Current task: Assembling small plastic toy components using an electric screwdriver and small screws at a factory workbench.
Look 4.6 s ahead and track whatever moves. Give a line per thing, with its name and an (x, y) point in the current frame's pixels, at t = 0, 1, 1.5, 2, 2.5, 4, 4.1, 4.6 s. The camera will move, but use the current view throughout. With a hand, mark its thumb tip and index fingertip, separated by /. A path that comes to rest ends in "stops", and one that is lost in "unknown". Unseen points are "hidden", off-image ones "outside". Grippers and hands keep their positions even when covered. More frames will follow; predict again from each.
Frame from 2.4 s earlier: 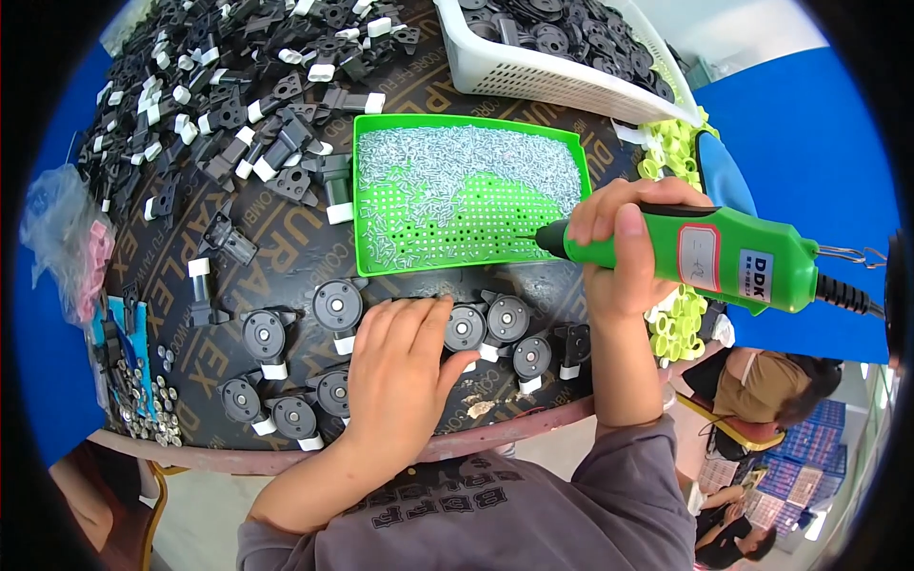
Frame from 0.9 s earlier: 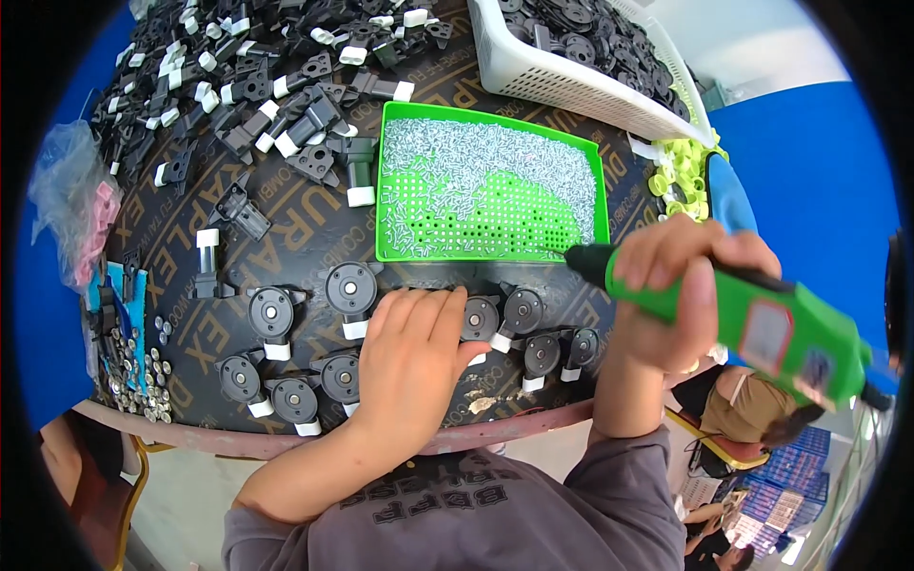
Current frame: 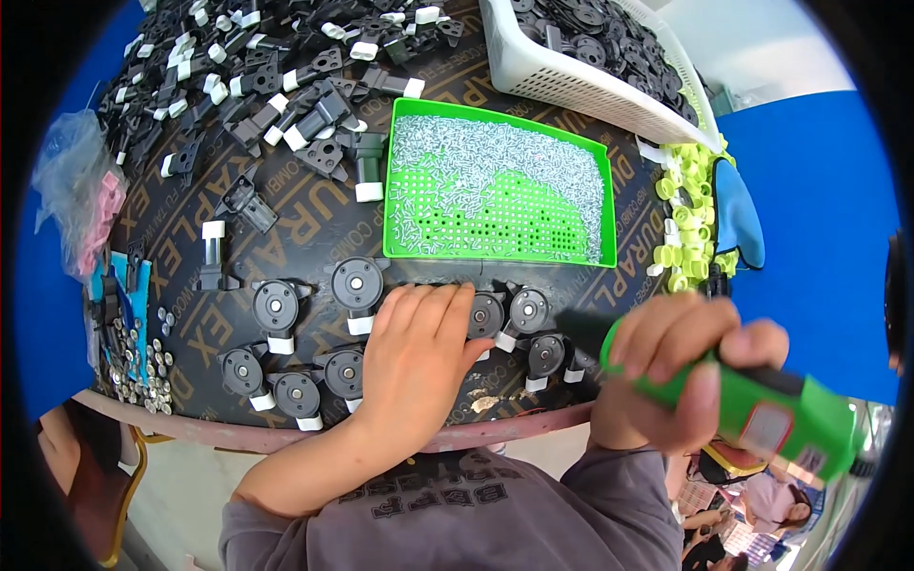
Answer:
green electric screwdriver: (728, 400) (680, 431) (733, 326) (703, 253) (706, 259) (657, 442) (658, 442) (661, 431)
black round assembly with white tip: (483, 315) (485, 316) (513, 300) stops
black round assembly with white tip: hidden hidden (422, 391) (422, 391) (422, 391) (481, 350) stops
left hand: (480, 344)/(469, 288) (480, 343)/(472, 289) (578, 498)/(614, 465) (546, 526)/(628, 505) (444, 469)/(464, 433) (481, 375)/(470, 323) stops
right hand: (691, 385)/(738, 331) (547, 416)/(595, 371) (707, 282)/(739, 249) (654, 215)/(675, 191) (655, 215)/(675, 196) (570, 434)/(630, 408) (572, 434)/(630, 407) (566, 418)/(615, 378)

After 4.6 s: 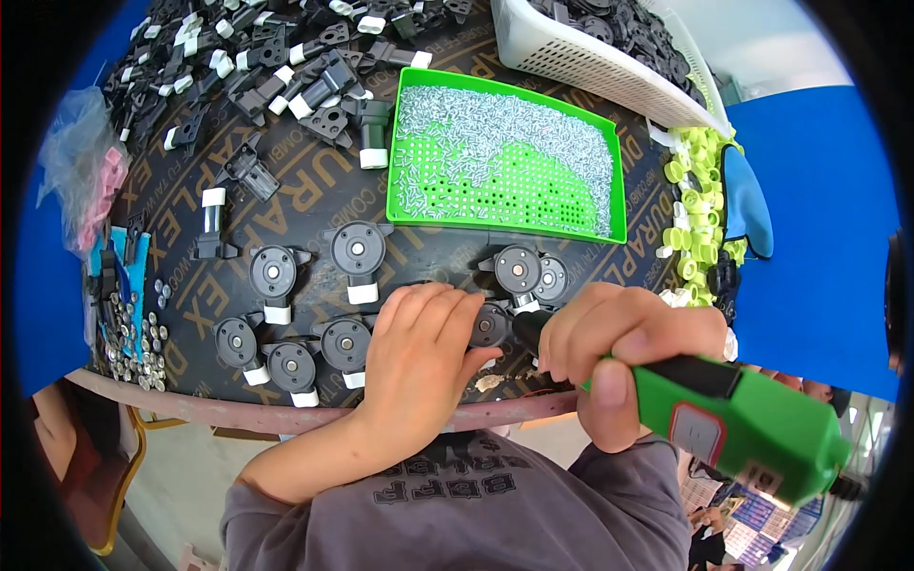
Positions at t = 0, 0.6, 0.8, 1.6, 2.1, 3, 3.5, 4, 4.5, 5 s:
green electric screwdriver: (693, 403) (727, 237) (724, 235) (742, 407) (687, 405) (740, 238) (747, 261) (688, 437) (679, 432) (691, 417)
black round assembly with white tip: (488, 324) (501, 318) (500, 318) (502, 318) (499, 317) (503, 319) (502, 319) (498, 305) stops
left hand: (488, 353)/(479, 298) (501, 350)/(492, 279) (501, 351)/(493, 284) (502, 348)/(490, 285) (501, 348)/(489, 288) (504, 348)/(488, 290) (500, 350)/(488, 290) (498, 337)/(488, 274) (495, 337)/(488, 275) unknown
right hand: (587, 388)/(642, 342) (670, 182)/(693, 165) (661, 180)/(690, 167) (699, 445)/(768, 380) (595, 413)/(652, 360) (692, 180)/(717, 169) (703, 202)/(730, 182) (580, 433)/(650, 401) (576, 430)/(641, 398) (587, 415)/(662, 378)

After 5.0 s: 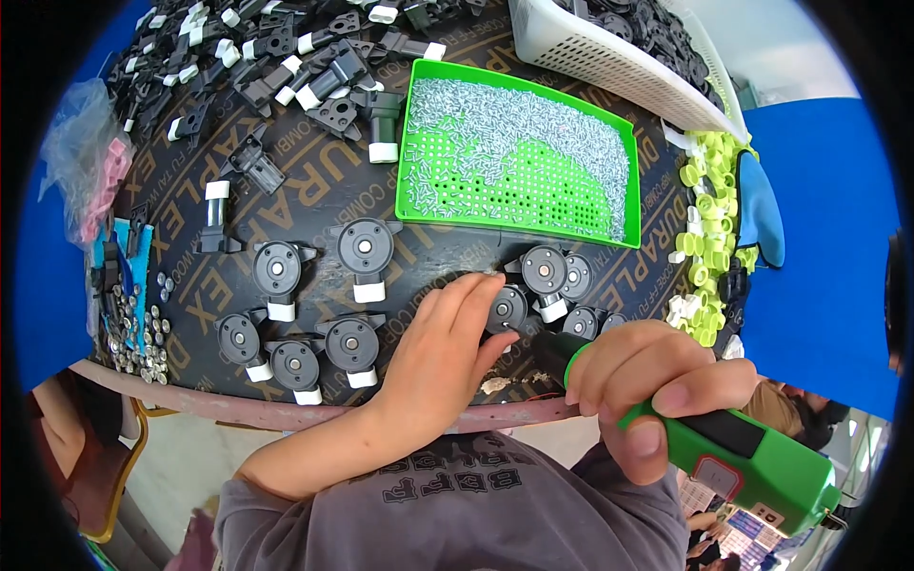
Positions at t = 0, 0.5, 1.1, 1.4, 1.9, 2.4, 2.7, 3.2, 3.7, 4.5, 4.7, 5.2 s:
green electric screwdriver: (697, 435) (686, 441) (770, 323) (730, 247) (757, 298) (685, 451) (674, 448) (695, 448) (698, 455) (700, 459) (687, 441) (690, 444)
black round assembly with white tip: (505, 308) (507, 307) (526, 287) stops
black round assembly with white tip: (351, 344) (351, 344) (360, 342) (432, 336) (479, 324) stops
right hand: (592, 426)/(671, 396) (563, 432)/(621, 405) (760, 278)/(777, 243) (673, 181)/(700, 165) (722, 236)/(744, 213) (589, 437)/(663, 405) (575, 436)/(641, 403) (622, 472)/(700, 433) (649, 503)/(719, 459) (643, 491)/(717, 439) (615, 451)/(682, 395) (559, 374)/(610, 363)

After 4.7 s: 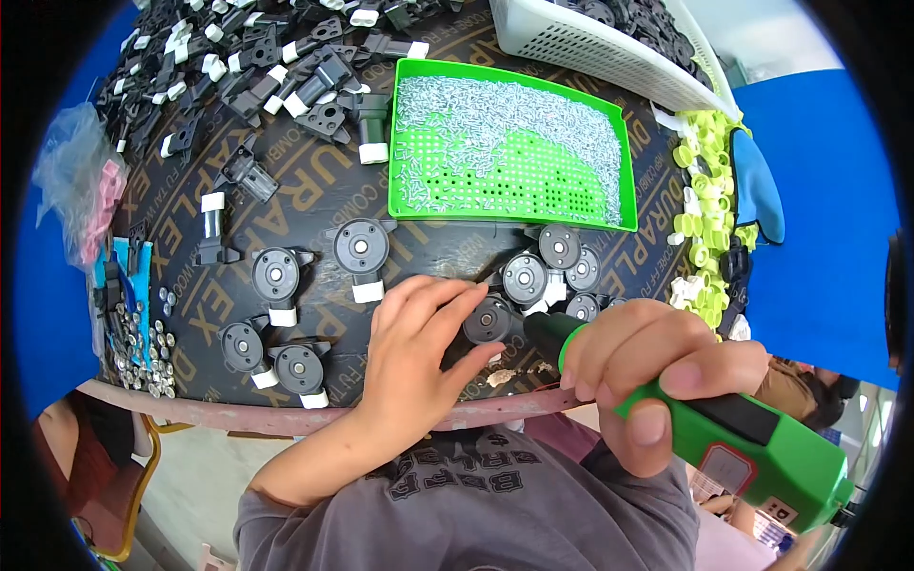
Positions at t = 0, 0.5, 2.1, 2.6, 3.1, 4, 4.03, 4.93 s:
green electric screwdriver: (697, 421) (701, 424) (790, 315) (743, 219) (741, 214) (655, 474) (655, 473) (773, 385)
right hand: (624, 436)/(688, 373) (562, 361)/(613, 345) (776, 239)/(795, 231) (694, 154)/(714, 151) (694, 155)/(712, 146) (584, 471)/(646, 417) (575, 459)/(640, 415) (700, 349)/(754, 283)

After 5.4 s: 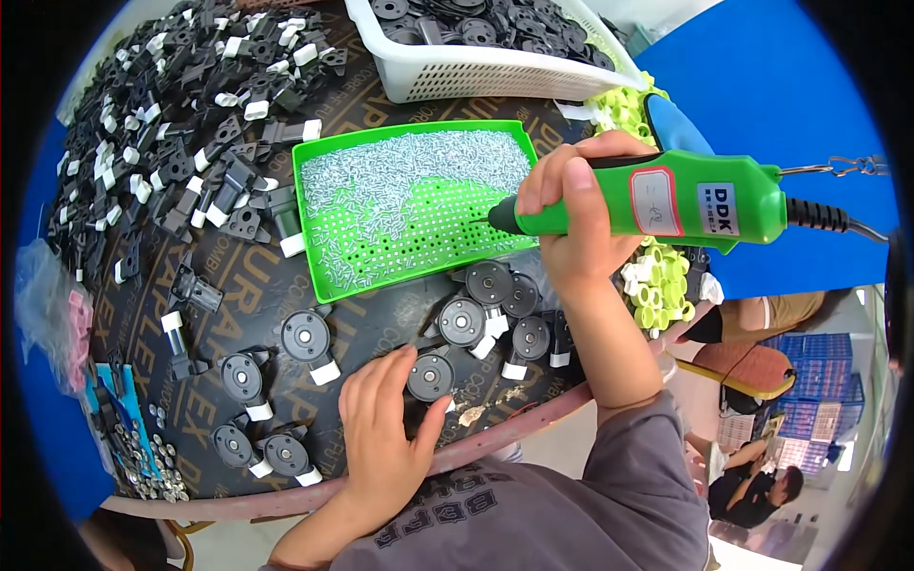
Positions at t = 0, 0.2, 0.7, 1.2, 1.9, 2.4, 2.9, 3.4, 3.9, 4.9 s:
green electric screwdriver: (646, 200) (645, 202) (600, 507) (578, 515) (653, 194) (654, 206) (581, 492) (562, 458) (651, 382) (572, 482)
black round assembly with white tip: (304, 335) (304, 335) (304, 335) (304, 335) (304, 335) (402, 367) stops
left hand: (441, 406)/(408, 352) (441, 407)/(407, 353) (443, 399)/(414, 348) (444, 398)/(414, 345) (368, 385)/(312, 332) (414, 395)/(400, 349) (422, 392)/(402, 343) (424, 392)/(404, 340) stops
right hand: (565, 164)/(589, 136) (567, 170)/(594, 136) (523, 519)/(572, 487) (501, 511)/(529, 484) (589, 155)/(608, 135) (584, 167)/(602, 143) (513, 514)/(564, 456) (475, 462)/(509, 402) (650, 390)/(660, 321) (564, 498)/(620, 441)

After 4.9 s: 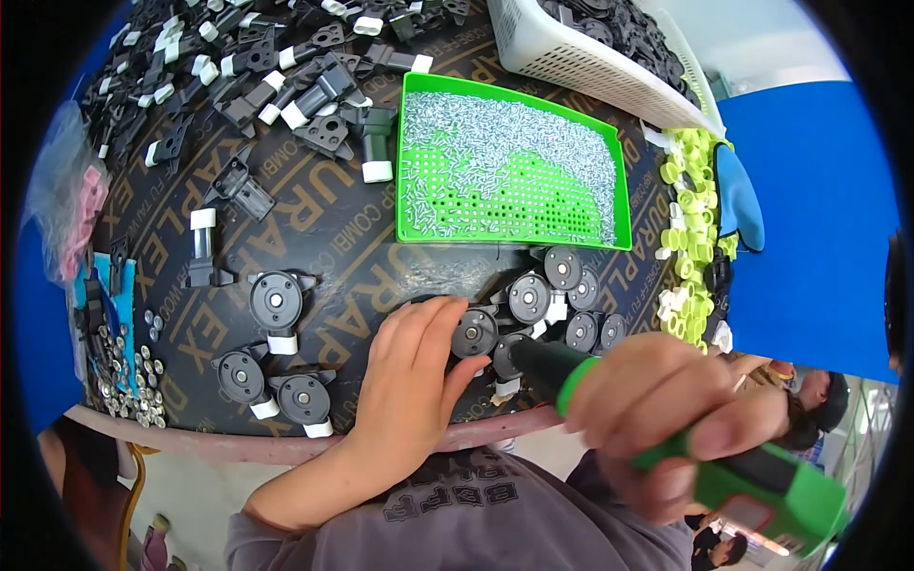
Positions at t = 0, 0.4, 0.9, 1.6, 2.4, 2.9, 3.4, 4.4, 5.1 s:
green electric screwdriver: (693, 454) (664, 440) (762, 361) (742, 269) (668, 467) (670, 465) (758, 387) (726, 252) (652, 498)
black round assembly with white tip: (303, 398) (303, 398) (303, 398) (303, 398) (303, 398) (303, 398) (303, 398) (440, 349) (433, 356)
left hand: (476, 363)/(460, 302) (474, 363)/(459, 302) (477, 362)/(458, 301) (469, 359)/(448, 294) (472, 355)/(462, 292) (476, 355)/(461, 292) (434, 398)/(417, 331) (435, 379)/(431, 323) (447, 379)/(437, 318)
right hand: (680, 471)/(740, 418) (566, 456)/(633, 397) (741, 337)/(764, 289) (708, 219)/(725, 198) (596, 493)/(650, 430) (575, 461)/(621, 423) (775, 376)/(794, 328) (668, 198)/(689, 178) (544, 494)/(614, 463)

